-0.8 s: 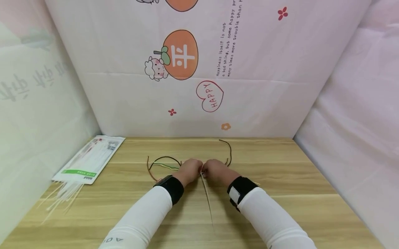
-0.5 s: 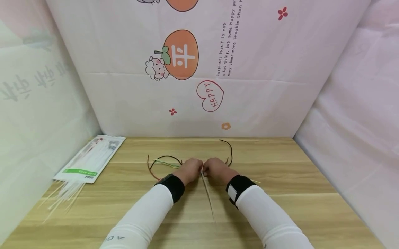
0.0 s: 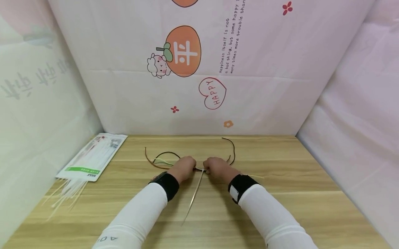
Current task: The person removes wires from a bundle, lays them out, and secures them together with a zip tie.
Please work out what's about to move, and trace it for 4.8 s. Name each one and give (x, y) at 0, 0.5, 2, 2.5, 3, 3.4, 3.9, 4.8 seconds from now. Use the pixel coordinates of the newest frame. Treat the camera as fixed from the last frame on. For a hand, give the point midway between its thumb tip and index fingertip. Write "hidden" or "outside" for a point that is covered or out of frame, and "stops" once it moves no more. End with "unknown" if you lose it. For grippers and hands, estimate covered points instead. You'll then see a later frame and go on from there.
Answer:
bundle of colored wires: (200, 169) (197, 170) (196, 170) (198, 170) (199, 169) (200, 169) (199, 165) (198, 160)
white zip tie: (195, 195) (194, 195) (192, 195) (194, 194) (194, 195) (200, 192) (200, 196) (208, 186)
left hand: (195, 170) (187, 170) (135, 176) (156, 160) (202, 170) (202, 169) (200, 166) (200, 163)
right hand: (213, 170) (212, 168) (212, 167) (212, 168) (211, 170) (209, 170) (207, 167) (212, 162)

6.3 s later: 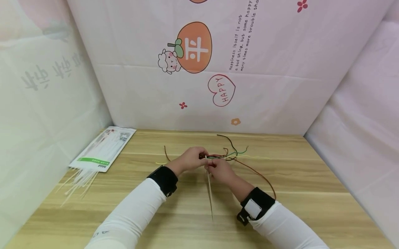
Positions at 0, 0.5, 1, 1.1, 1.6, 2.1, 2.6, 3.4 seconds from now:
bundle of colored wires: (208, 157) (208, 157) (210, 160) (210, 160) (207, 163) (204, 164) (203, 168) hidden
white zip tie: (209, 188) (210, 192) (212, 198) (212, 198) (197, 198) (192, 199) (196, 186) hidden
left hand: (212, 159) (212, 160) (212, 160) (212, 160) (209, 163) (208, 166) (205, 169) unknown

